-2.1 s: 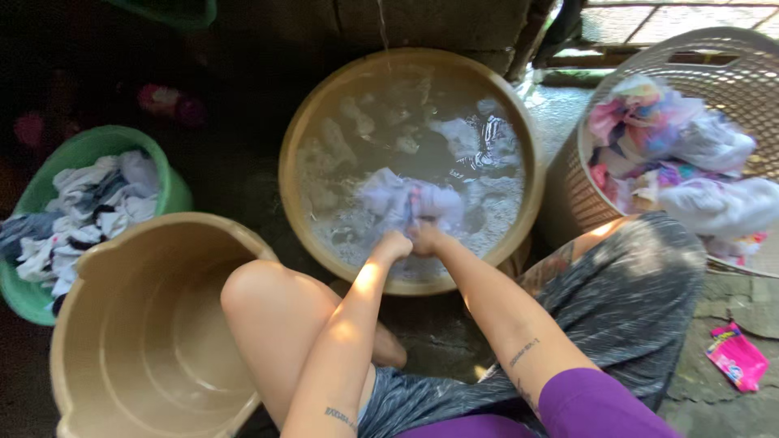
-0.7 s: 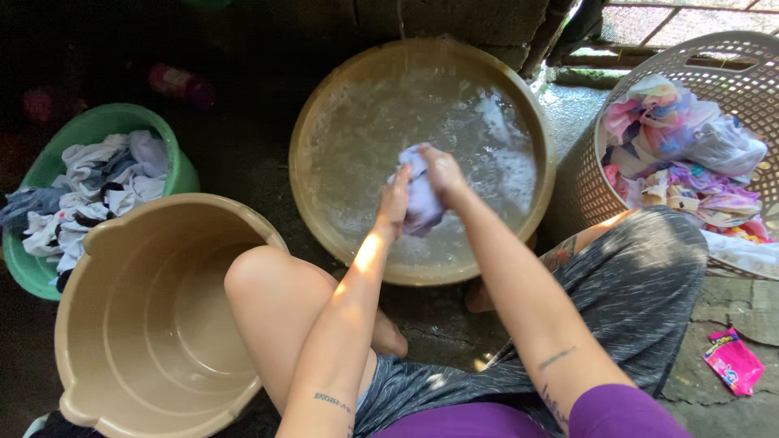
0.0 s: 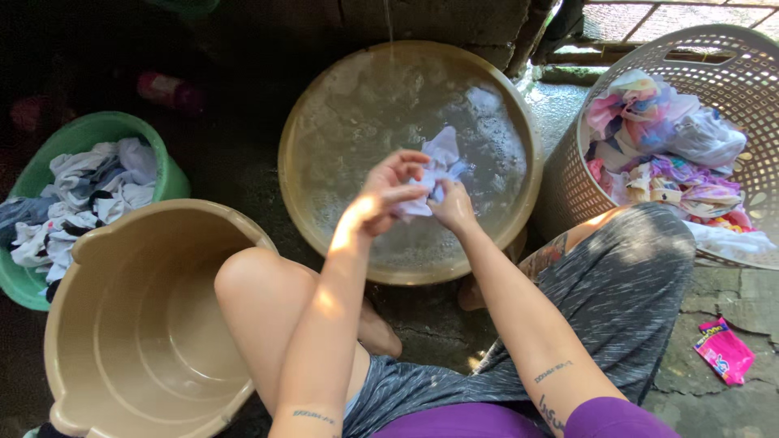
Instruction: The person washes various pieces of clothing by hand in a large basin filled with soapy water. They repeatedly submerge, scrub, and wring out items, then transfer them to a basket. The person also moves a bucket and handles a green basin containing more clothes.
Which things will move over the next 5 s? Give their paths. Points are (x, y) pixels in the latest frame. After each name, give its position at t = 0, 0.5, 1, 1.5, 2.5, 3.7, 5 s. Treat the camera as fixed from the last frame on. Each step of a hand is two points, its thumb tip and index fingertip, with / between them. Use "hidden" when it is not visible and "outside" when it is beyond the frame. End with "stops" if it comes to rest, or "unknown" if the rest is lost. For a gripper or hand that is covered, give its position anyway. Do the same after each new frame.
pale lavender-white garment: (436, 170) (393, 233) (408, 230) (381, 208) (410, 209) (464, 89) (442, 175)
left hand: (421, 194)/(425, 160) (391, 212)/(407, 197) (419, 218)/(410, 209) (377, 193)/(360, 183) (402, 245)/(391, 216) (446, 159)/(425, 139) (406, 187)/(410, 163)
right hand: (427, 201)/(438, 179) (407, 230)/(395, 204) (428, 196)/(410, 197) (416, 216)/(406, 198) (420, 234)/(420, 217) (463, 134)/(471, 38) (472, 191)/(476, 146)

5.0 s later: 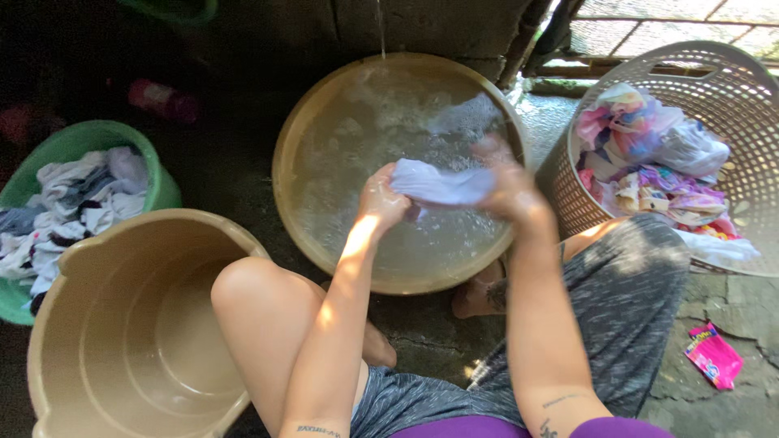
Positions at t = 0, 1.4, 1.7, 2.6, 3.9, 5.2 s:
pale lavender-white garment: (441, 185) (414, 205) (425, 262) (673, 159) hidden hidden
tan plastic bucket: (148, 333) (148, 333) (148, 333) (148, 333) (161, 328) (77, 168)
green basin of clothes: (75, 217) (75, 217) (75, 217) (75, 217) (75, 217) (77, 262)
left hand: (405, 196)/(409, 172) (446, 242)/(459, 239) (463, 311)/(466, 297) (471, 225)/(479, 206) (280, 367)/(250, 344) (158, 275)/(158, 263)
right hand: (469, 201)/(474, 157) (400, 194)/(401, 205) (398, 254)/(410, 267) (513, 132)/(537, 101) (275, 246)/(281, 245) (229, 186)/(224, 200)

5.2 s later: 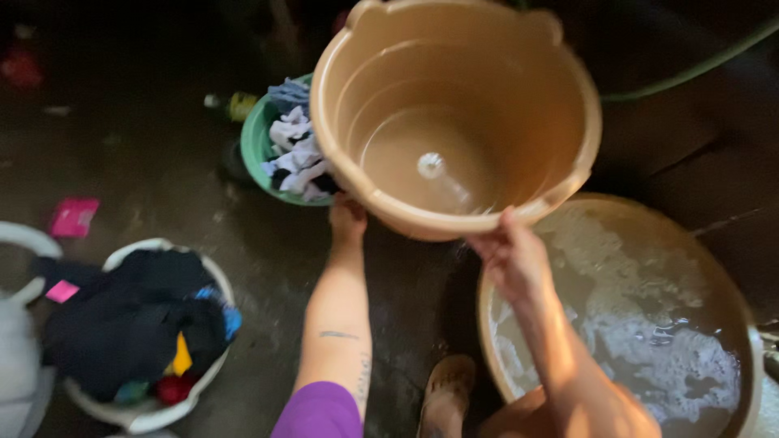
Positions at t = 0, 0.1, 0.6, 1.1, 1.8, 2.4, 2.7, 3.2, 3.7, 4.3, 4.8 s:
tan plastic bucket: (453, 117) (460, 119) (484, 96) (383, 115) (383, 122) stops
green basin of clothes: (310, 140) (318, 156) (373, 284) (375, 315) (364, 304) stops
white shirt with blue sleeves: hidden hidden (395, 242) (397, 269) (403, 256) (656, 329) (596, 348) (539, 357) (602, 382) (601, 388) (592, 328)
black and white sock: hidden hidden hidden hidden (451, 297) outside outside stops
left hand: (336, 195)/(344, 187) (346, 207)/(354, 201) (372, 355)/(379, 356) (428, 420)/(431, 422) (409, 339)/(396, 318) (632, 310)/(642, 291) (566, 376)/(567, 332) (518, 370)/(519, 362) (555, 311)/(575, 328) (633, 368)/(606, 383) (535, 298)/(519, 267)
right hand: (509, 215)/(486, 217) (520, 207)/(497, 212) (525, 192)/(506, 193) (423, 174)/(419, 178) (439, 264)/(430, 243) (715, 390)/(719, 362) (563, 385)/(573, 356) (527, 393)/(527, 388) (689, 408)/(712, 383) (636, 356)/(618, 360) (602, 360)/(603, 375)

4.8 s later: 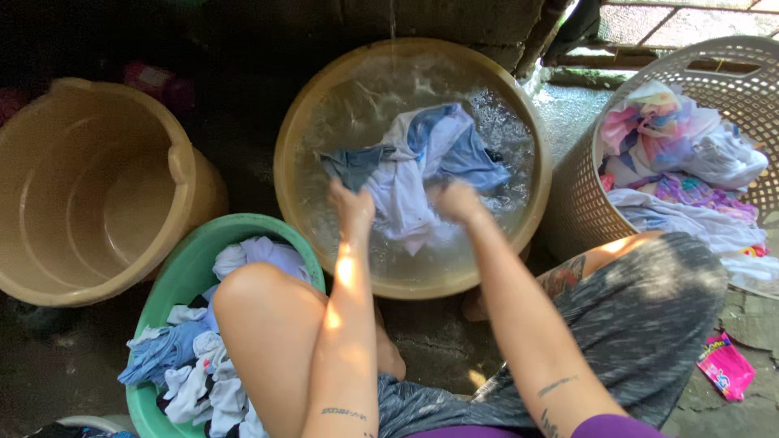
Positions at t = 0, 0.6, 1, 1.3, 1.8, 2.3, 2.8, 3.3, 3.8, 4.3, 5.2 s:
white shirt with blue sleeves: (414, 170) (411, 185) (422, 180) (422, 210) (435, 214) (470, 226) (474, 212) (413, 232) (401, 214) (427, 225) (405, 213)
left hand: (361, 189)/(332, 179) (415, 236)/(408, 235) (401, 179)/(393, 188) (428, 200)/(431, 200) (435, 213)/(427, 199) (467, 259)/(453, 226) (460, 280)/(460, 281) (379, 207)/(374, 209) (390, 201)/(396, 187) (399, 212)/(405, 199) (400, 204)/(397, 178)
right hand: (432, 188)/(445, 195) (424, 206)/(427, 187) (441, 210)/(437, 204) (414, 216)/(412, 204) (421, 207)/(423, 199) (435, 213)/(433, 206) (452, 211)/(448, 201) (455, 193)/(439, 183) (406, 239)/(405, 222) (466, 208)/(471, 185) (409, 214)/(398, 212)

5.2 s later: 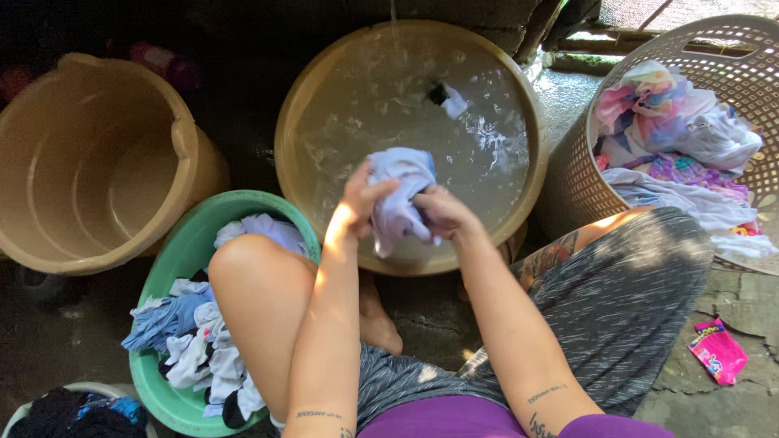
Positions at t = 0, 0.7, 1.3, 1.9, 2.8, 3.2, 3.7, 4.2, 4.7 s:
white shirt with blue sleeves: (402, 195) (395, 218) (385, 205) (430, 197) (410, 198) (405, 207) (419, 224) (449, 102) (404, 188)
left hand: (396, 183)/(394, 160) (399, 201)/(406, 190) (338, 160)/(355, 166) (391, 183)/(385, 168) (394, 210)/(379, 179) (387, 234)/(382, 222) (400, 241)/(396, 248) (346, 82)/(343, 69) (398, 190)/(383, 165)
right hand: (405, 196)/(396, 194) (409, 214)/(390, 199) (422, 190)/(423, 188) (477, 162)/(464, 159) (441, 190)/(432, 175) (411, 207)/(407, 189) (436, 236)/(436, 221) unknown

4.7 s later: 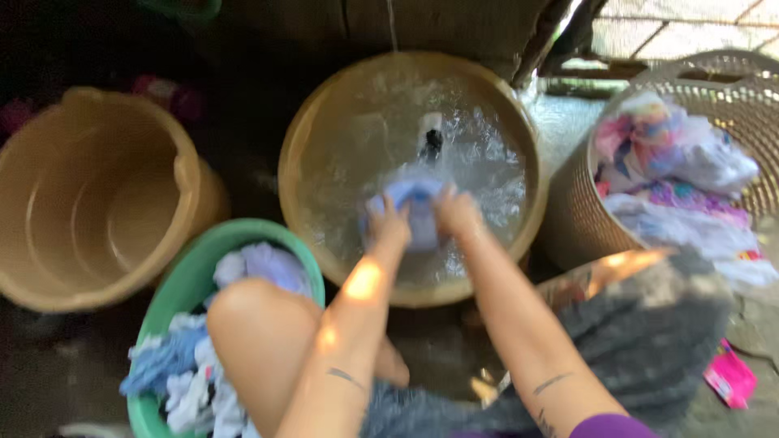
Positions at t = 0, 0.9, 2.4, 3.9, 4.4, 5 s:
white shirt with blue sleeves: (411, 213) (424, 233) (453, 213) (464, 266) (734, 202) (693, 197)
black and white sock: (432, 136) (432, 136) (432, 136) (432, 136) (432, 136) (407, 237)
left hand: (406, 215)/(390, 189) (424, 220)/(422, 205) (416, 250)/(435, 224) (486, 302)/(491, 293) (415, 185)/(414, 173) (396, 230)/(407, 231)
right hand: (444, 240)/(438, 195) (426, 251)/(418, 205) (489, 213)/(475, 173) (432, 219)/(445, 231) (570, 158)/(570, 145) (399, 246)/(402, 230)

